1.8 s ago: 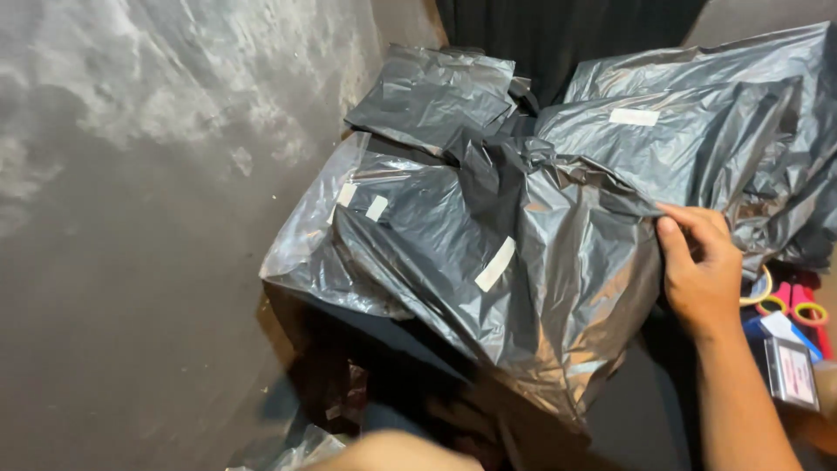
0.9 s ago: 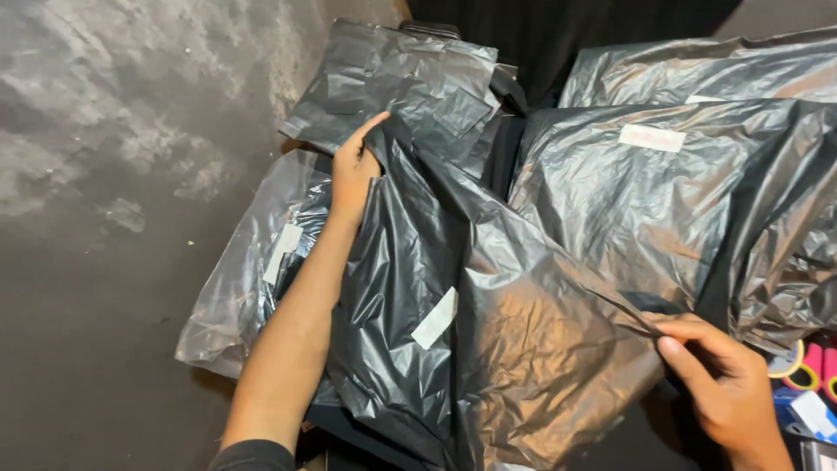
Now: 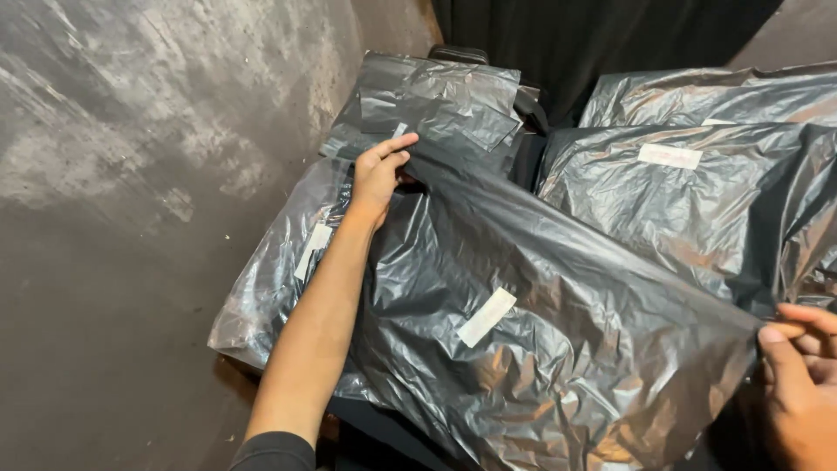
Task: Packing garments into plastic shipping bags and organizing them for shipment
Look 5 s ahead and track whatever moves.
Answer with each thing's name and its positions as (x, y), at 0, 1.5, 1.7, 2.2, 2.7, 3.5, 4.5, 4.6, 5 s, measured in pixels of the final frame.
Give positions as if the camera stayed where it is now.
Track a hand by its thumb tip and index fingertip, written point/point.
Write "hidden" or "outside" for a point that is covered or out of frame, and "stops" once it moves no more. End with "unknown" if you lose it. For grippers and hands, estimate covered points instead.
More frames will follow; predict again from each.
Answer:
black plastic bag with white label: (530, 321) (517, 356) (515, 337) (520, 336) (539, 343) (530, 336) (522, 337) (523, 334) (523, 354)
left hand: (407, 154)/(415, 135) (334, 342)/(341, 283) (324, 322)/(338, 282) (317, 350)/(336, 300) (295, 355)/(321, 329) (298, 368)/(316, 315) (287, 347)/(283, 335) (293, 343)/(288, 329) (282, 383)/(292, 342)
right hand: (762, 332)/(775, 311) outside outside/(645, 467) outside/(689, 432) outside/(730, 448) outside/(715, 438) outside/(707, 433) outside/(709, 435) outside/(717, 439)

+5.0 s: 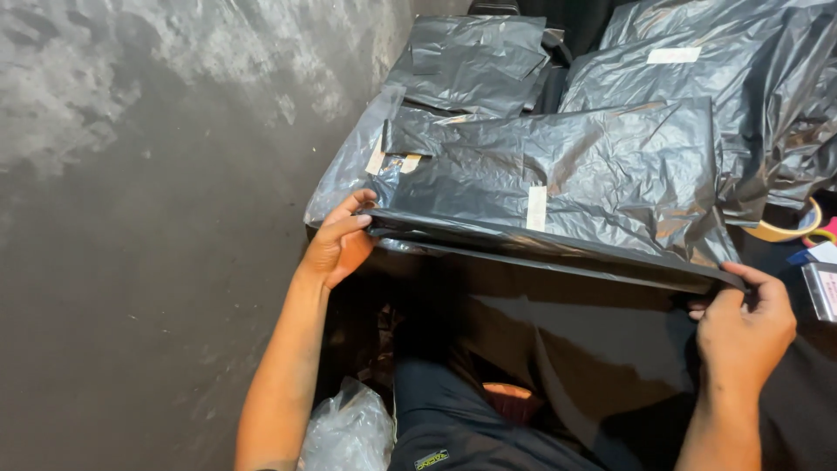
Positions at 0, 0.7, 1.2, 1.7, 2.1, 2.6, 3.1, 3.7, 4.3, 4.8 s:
black plastic bag with white label: (552, 194) (556, 191) (556, 190) (577, 188) (574, 181) (533, 213) (525, 218) (561, 169) (563, 165) (542, 230)
left hand: (367, 219)/(373, 197) (379, 197)/(374, 193) (381, 207)/(381, 202) (385, 195)/(382, 178) (384, 188)/(398, 172) (341, 150)/(346, 142) (466, 245)/(458, 274) (451, 152)/(433, 182) (435, 235)/(420, 254) (441, 266)/(436, 270)
right hand: (737, 291)/(725, 267) (734, 301)/(727, 268) (718, 289)/(723, 273) (752, 299)/(768, 274) (740, 299)/(732, 256) (656, 330)/(632, 314) (550, 153)/(567, 129) (662, 75)/(685, 77) (674, 250)/(685, 273) (646, 294)/(658, 321)

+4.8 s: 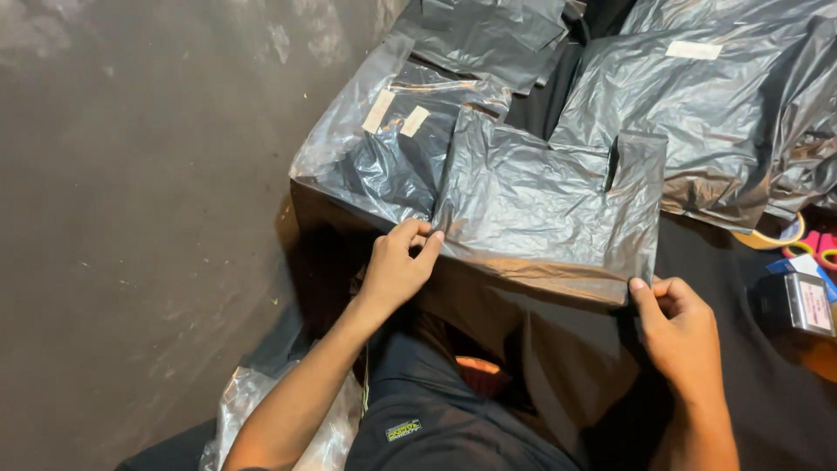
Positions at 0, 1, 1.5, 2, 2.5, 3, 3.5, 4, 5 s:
left hand: (439, 236)/(432, 239) (535, 211)/(522, 169) (535, 209)/(519, 169) (531, 213)/(517, 166) (532, 210)/(515, 161) (533, 206)/(520, 156) (507, 192)/(509, 158) (483, 174)/(446, 130) (443, 297)/(446, 264)
right hand: (636, 284)/(644, 310) (552, 218)/(582, 185) (554, 216)/(583, 185) (553, 217)/(583, 186) (574, 190)/(585, 183) (583, 187)/(584, 183) (576, 211)/(584, 191) (493, 283)/(496, 248) (610, 246)/(599, 201)

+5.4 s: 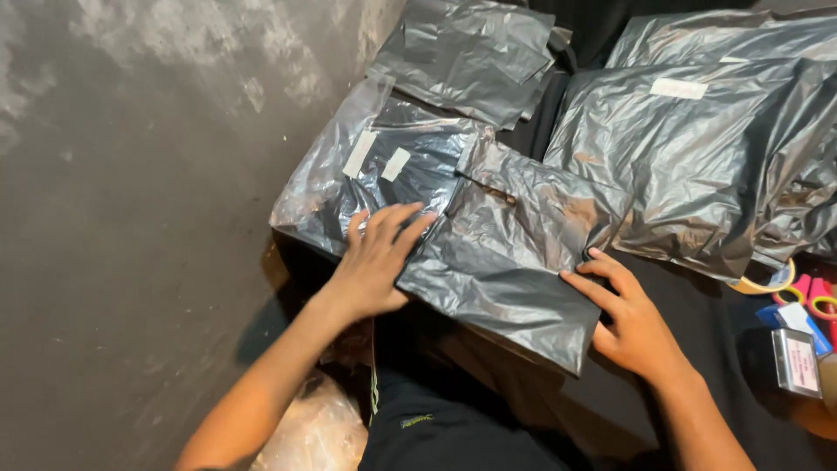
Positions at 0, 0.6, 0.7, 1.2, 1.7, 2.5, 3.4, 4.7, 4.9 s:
black plastic bag with white label: (513, 255) (529, 236) (525, 235) (514, 219) (509, 223) (516, 225) (523, 234) (578, 220) (570, 253)
left hand: (405, 290)/(432, 220) (446, 226)/(439, 236) (449, 212)/(446, 221) (454, 194)/(442, 211) (446, 193)/(435, 188) (512, 209)/(511, 176) (509, 202)/(508, 164) (538, 208)/(541, 179) (526, 213)/(543, 202)
right hand: (581, 313)/(566, 278) (599, 271)/(607, 309) (601, 256)/(602, 301) (526, 229)/(539, 184) (497, 237)/(513, 192) (503, 233)/(520, 191) (516, 207)/(517, 175) (589, 226)/(599, 199) (602, 235)/(605, 216)

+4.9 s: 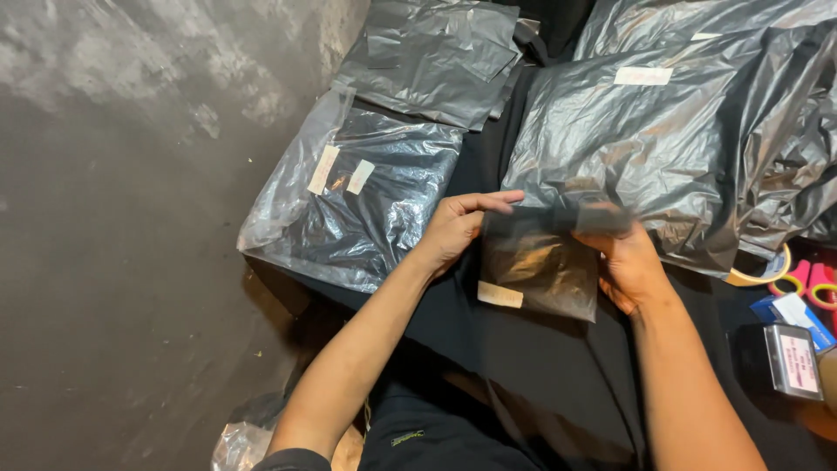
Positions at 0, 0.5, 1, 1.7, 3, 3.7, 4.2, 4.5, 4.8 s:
black plastic bag with white label: (543, 259) (545, 250) (540, 236) (533, 265) (535, 273) (498, 293) (317, 187) (313, 195) (301, 192)
left hand: (495, 220)/(511, 208) (482, 202)/(505, 207) (493, 220)/(511, 185) (545, 272)/(547, 223) (522, 244)/(517, 207) (479, 248)/(484, 242) (308, 180)/(292, 138) (304, 175)/(296, 145) (380, 168)/(375, 138)
right hand: (574, 238)/(576, 217) (617, 219)/(582, 213) (570, 250)/(595, 186) (537, 237)/(539, 200) (620, 211)/(591, 199) (530, 274)/(532, 274) (374, 169)/(384, 150) (427, 190)/(424, 174) (526, 234)/(536, 188)

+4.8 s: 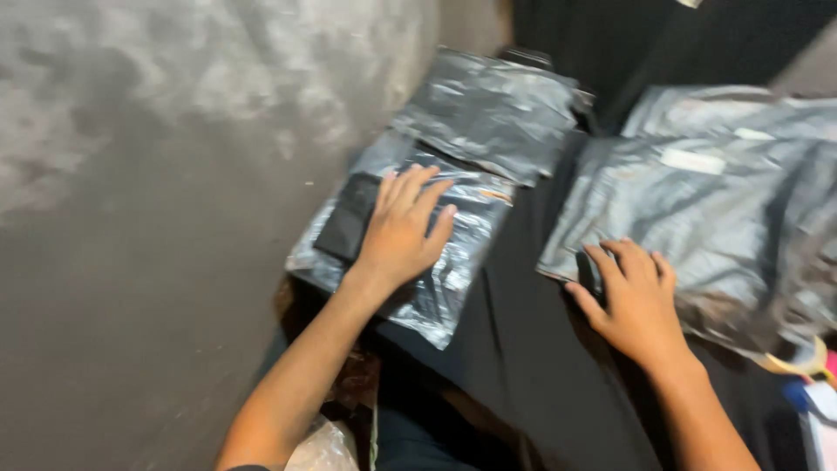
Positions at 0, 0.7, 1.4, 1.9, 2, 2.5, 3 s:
black plastic bag with white label: (687, 229) (687, 226) (667, 235) (634, 268) (576, 335) (572, 321) (581, 326)
left hand: (450, 213)/(449, 184) (592, 193)/(563, 165) (606, 151)/(610, 149) (367, 100)/(394, 71) (455, 165)/(459, 147) (552, 306)/(555, 273) (507, 366)/(549, 334)
right hand: (575, 291)/(589, 249) (784, 236)/outside (774, 182)/(783, 160) outside (812, 301)/(797, 281) (624, 381)/(609, 359) (751, 394)/(763, 357)

